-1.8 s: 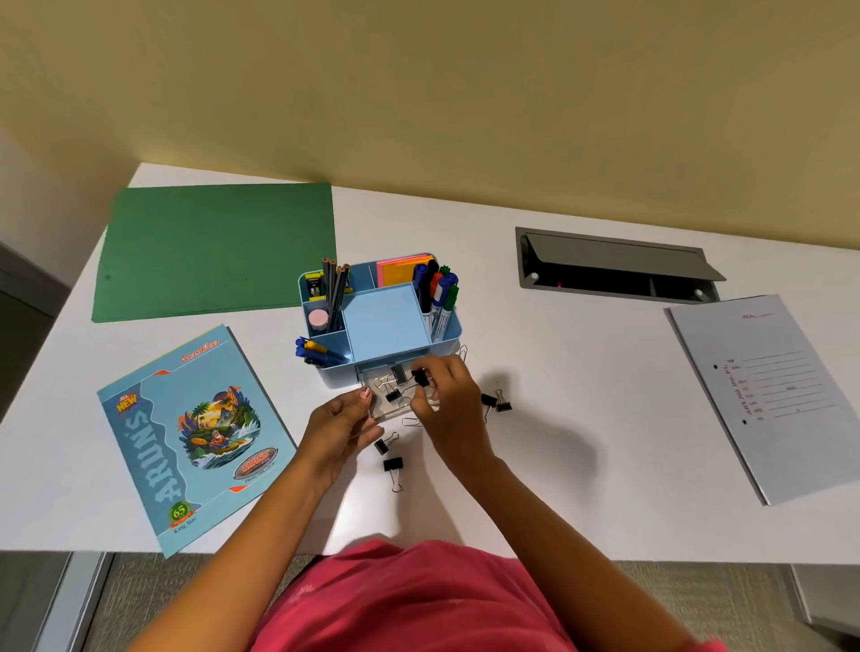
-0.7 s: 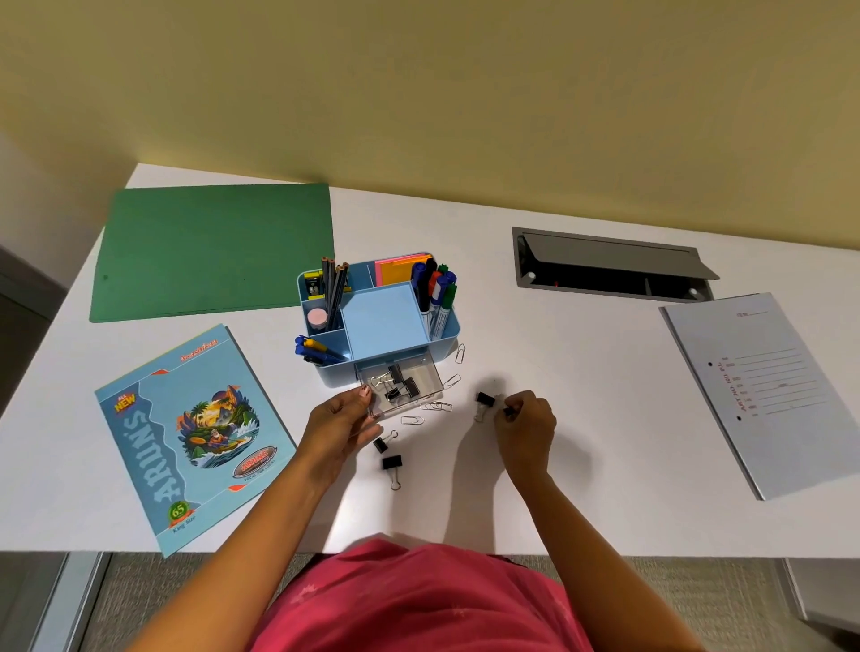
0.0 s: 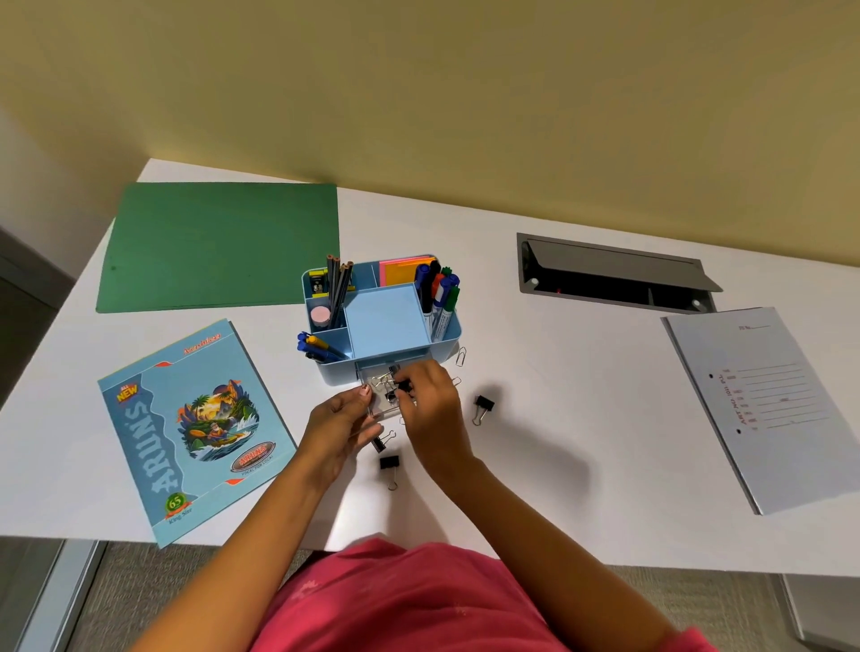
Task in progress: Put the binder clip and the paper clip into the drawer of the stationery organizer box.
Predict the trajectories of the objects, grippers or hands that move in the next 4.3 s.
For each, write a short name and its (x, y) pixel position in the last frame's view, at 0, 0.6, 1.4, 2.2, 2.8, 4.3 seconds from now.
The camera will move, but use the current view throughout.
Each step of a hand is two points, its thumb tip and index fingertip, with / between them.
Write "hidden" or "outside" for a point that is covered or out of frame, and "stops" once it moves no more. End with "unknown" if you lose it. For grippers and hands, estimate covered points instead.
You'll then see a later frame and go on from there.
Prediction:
clear upper organizer drawer: (390, 390) (402, 383) (401, 386) (401, 382) (392, 362) (391, 358)
black binder clip: (484, 405) (478, 407) (446, 376) (393, 375) hidden hidden
left hand: (369, 392)/(375, 393) (369, 393)/(375, 393) (370, 392)/(376, 393) (339, 410)/(350, 417) (341, 383)/(368, 373) (358, 411)/(360, 409)
right hand: (410, 386)/(403, 383) (500, 426)/(473, 397) (447, 383)/(440, 360) (446, 411)/(461, 393) (420, 367)/(432, 356) (397, 446)/(375, 424)

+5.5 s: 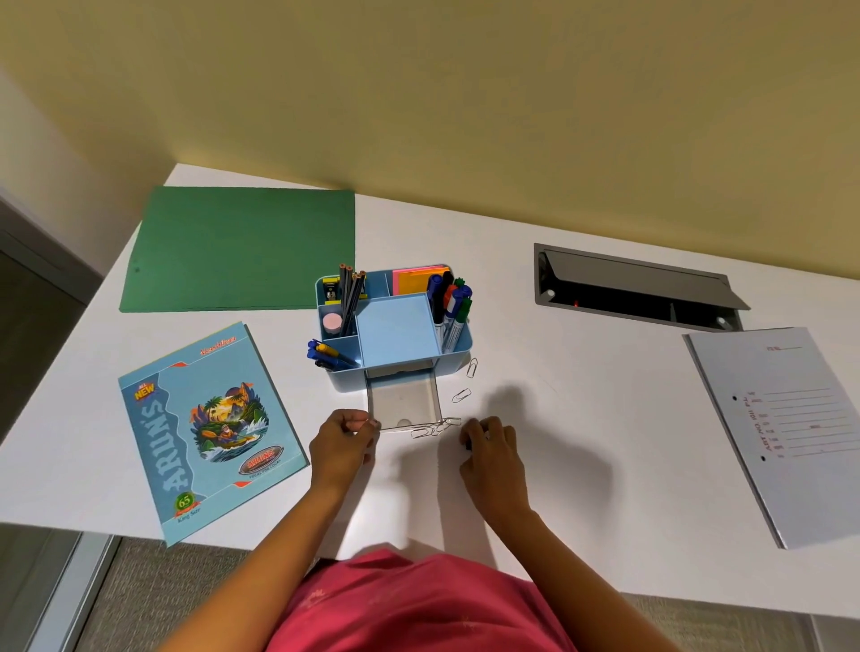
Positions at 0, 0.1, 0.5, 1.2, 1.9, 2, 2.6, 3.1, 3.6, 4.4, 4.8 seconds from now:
clear upper organizer drawer: (400, 368) (400, 368) (400, 368) (402, 367) (402, 366) (403, 366) (402, 372) (404, 377) (406, 383) stops
clear lower organizer drawer: (404, 401) (405, 401) (405, 401) (421, 406) stops
small black binder clip: hidden hidden hidden hidden (529, 441) (532, 437) (528, 434) (522, 430) (517, 426) hidden hidden
black binder clip: hidden hidden (488, 438) (510, 444) (532, 451) (535, 452) (486, 422) stops
left hand: (370, 422)/(369, 417) (371, 421)/(370, 416) (370, 421)/(371, 419) (395, 365)/(402, 372) (397, 363)/(399, 373) (396, 360)/(400, 373) (395, 361)/(407, 375) (401, 378)/(416, 383) (402, 397)/(413, 406) stops
right hand: (481, 465)/(467, 446) (480, 459)/(469, 442) (496, 457)/(487, 440) (499, 444)/(498, 440) (528, 431)/(521, 431) (530, 430)/(526, 429) (518, 438)/(518, 427) (518, 438)/(514, 430) (531, 436)/(525, 418) (437, 375)/(445, 362) (472, 411)/(505, 406)

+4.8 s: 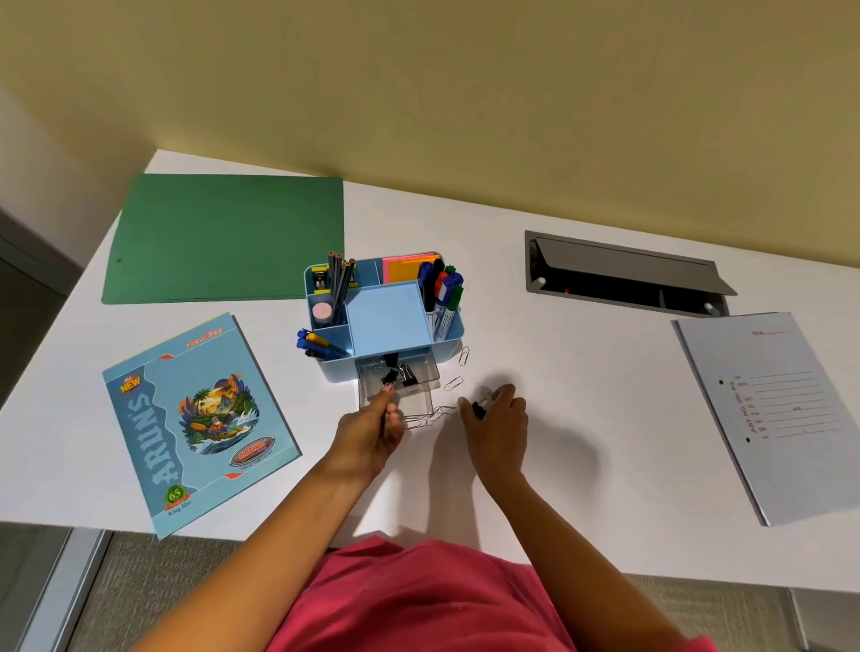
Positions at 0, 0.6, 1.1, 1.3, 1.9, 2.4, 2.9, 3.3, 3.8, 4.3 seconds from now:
clear upper organizer drawer: (399, 374) (399, 375) (397, 369) (394, 361) stops
clear lower organizer drawer: (411, 402) (411, 402) (411, 402) (411, 402) (411, 402) (395, 390) stops
black binder clip: (478, 409) (429, 370) (417, 362) (417, 362) hidden hidden hidden hidden hidden hidden
silver paper clip: (447, 410) hidden hidden hidden hidden (445, 411) (466, 424) (498, 425) (401, 393) (404, 404)
silver paper clip: (433, 417) (433, 417) (433, 417) (433, 417) (433, 417) (433, 417) (433, 417) (433, 417) (447, 425) (454, 428)
left hand: (392, 386)/(401, 396) (391, 392)/(399, 398) (390, 386)/(396, 390) (392, 371)/(393, 375) (395, 375)/(396, 378) (377, 403)/(371, 412) (371, 406)/(365, 413) stops
right hand: (464, 399)/(497, 394) (424, 375)/(433, 362) (448, 387)/(439, 380) (445, 394)/(435, 384) (452, 410)/(441, 389) (456, 421)/(448, 406) (471, 429)/(476, 428) (493, 428)/(492, 424) (417, 389)/(414, 394) (463, 428)/(458, 417)

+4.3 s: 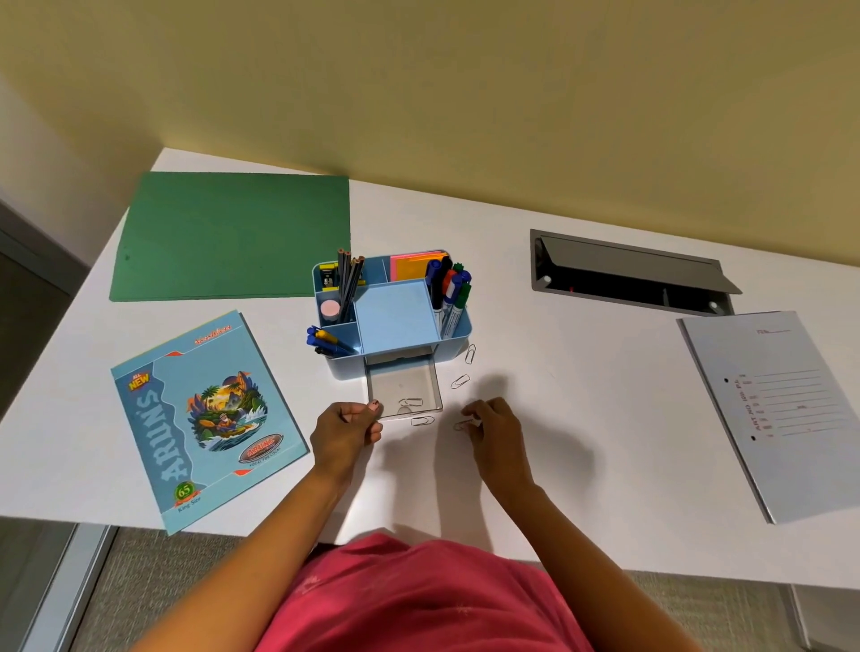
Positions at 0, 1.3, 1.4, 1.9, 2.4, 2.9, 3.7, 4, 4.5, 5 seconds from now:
silver paper clip: (460, 380) (460, 380) (460, 380) (460, 380) (460, 380) (460, 380) (460, 380) (459, 392) (432, 394) hidden
silver paper clip: (422, 421) (422, 421) (422, 421) (429, 425) (434, 428) (431, 429) (408, 394) stops
silver paper clip: (464, 425) (389, 404) stops
right hand: (470, 426)/(465, 415) (451, 409)/(443, 409) (446, 420)/(440, 422) (440, 469)/(442, 456) (445, 445)/(447, 441) (440, 432)/(448, 439) (472, 378)/(460, 371) (466, 400)/(469, 398) (444, 397)/(446, 403) (465, 380)/(463, 356)

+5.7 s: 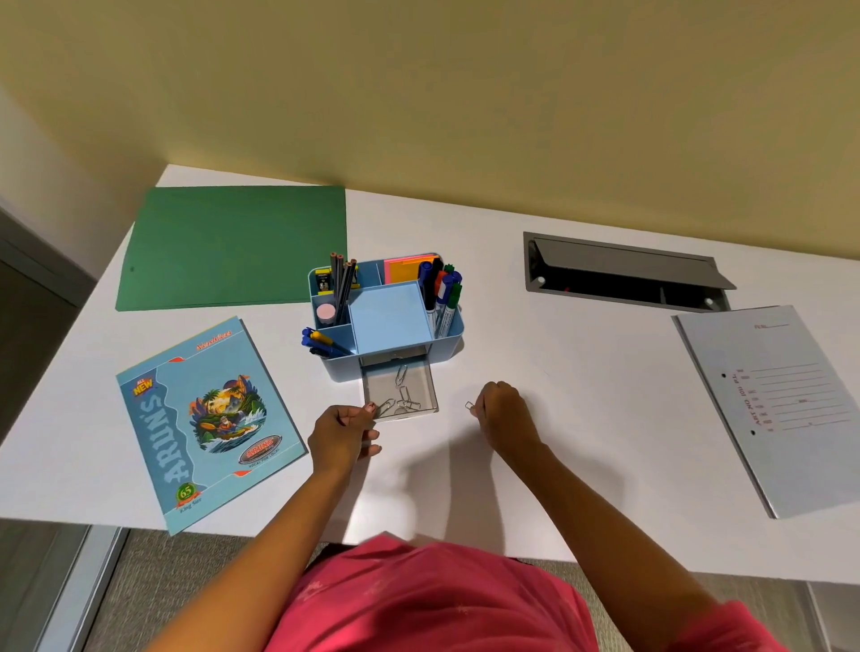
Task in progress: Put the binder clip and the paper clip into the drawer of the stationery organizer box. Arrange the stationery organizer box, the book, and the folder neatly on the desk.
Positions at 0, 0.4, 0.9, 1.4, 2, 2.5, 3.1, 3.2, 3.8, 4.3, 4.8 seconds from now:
light blue stationery organizer: (387, 317) (387, 317) (387, 317) (387, 317) (387, 317) (387, 317) (395, 313) (402, 309) (463, 288) (428, 225) (378, 209)
clear lower organizer drawer: (400, 390) (401, 389) (401, 391) (401, 383) (363, 236) stops
left hand: (372, 406)/(365, 416) (371, 407)/(364, 416) (373, 403)/(369, 433) (368, 408)/(393, 415) (356, 390)/(365, 382) (317, 332)/(328, 349) (321, 336)/(338, 336) (328, 332)/(345, 329) (392, 297)/(399, 309) (356, 231)/(371, 234) (309, 223)/(326, 219)
right hand: (475, 405)/(488, 407) (451, 395)/(449, 403) (448, 387)/(443, 383) (434, 400)/(440, 395) (439, 363)/(441, 361) (456, 322)/(457, 336) (470, 319)/(468, 339) (475, 313)/(472, 334) (533, 315)/(526, 327) (487, 243)/(480, 261) (439, 228)/(432, 245)

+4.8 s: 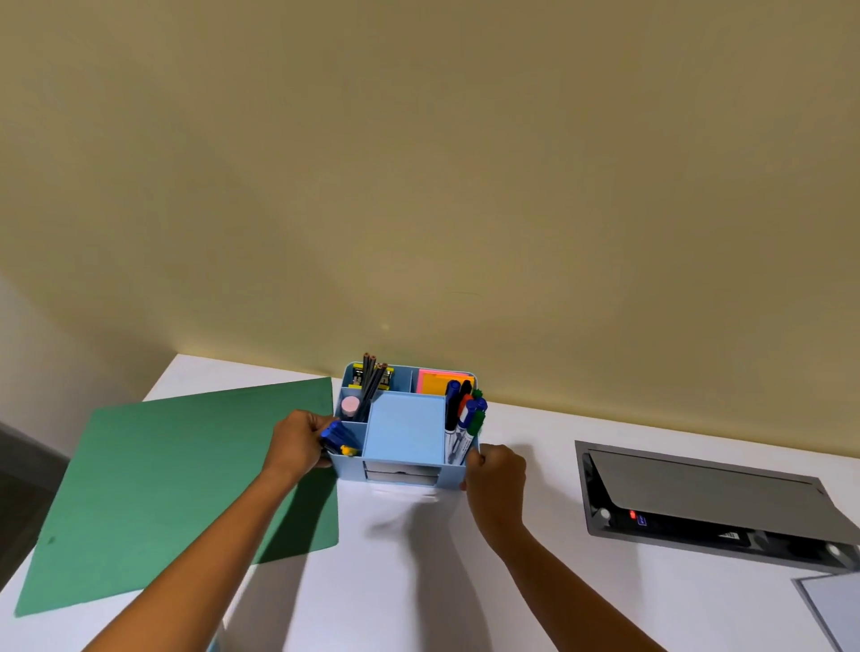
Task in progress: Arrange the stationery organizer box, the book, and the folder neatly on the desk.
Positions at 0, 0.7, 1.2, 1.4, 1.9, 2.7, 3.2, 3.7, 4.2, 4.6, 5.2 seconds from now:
light blue stationery organizer: (404, 428) (387, 412) stops
blue illustrated book: outside outside outside outside outside outside (303, 579) (496, 519) (511, 502) (500, 475) (496, 471)
left hand: (321, 444)/(342, 438) (303, 413)/(322, 418) (293, 514)/(304, 520) (282, 631)/(290, 625) outside outside outside (440, 640)/(437, 617) (481, 576)/(480, 542) (468, 529)/(459, 498) (480, 570)/(460, 503)
right hand: (478, 451)/(469, 475) (451, 430)/(447, 455) (441, 504)/(456, 490) (408, 601)/(416, 580) outside outside outside outside (584, 591)/(594, 578) (570, 538)/(580, 528) (552, 570)/(552, 528)

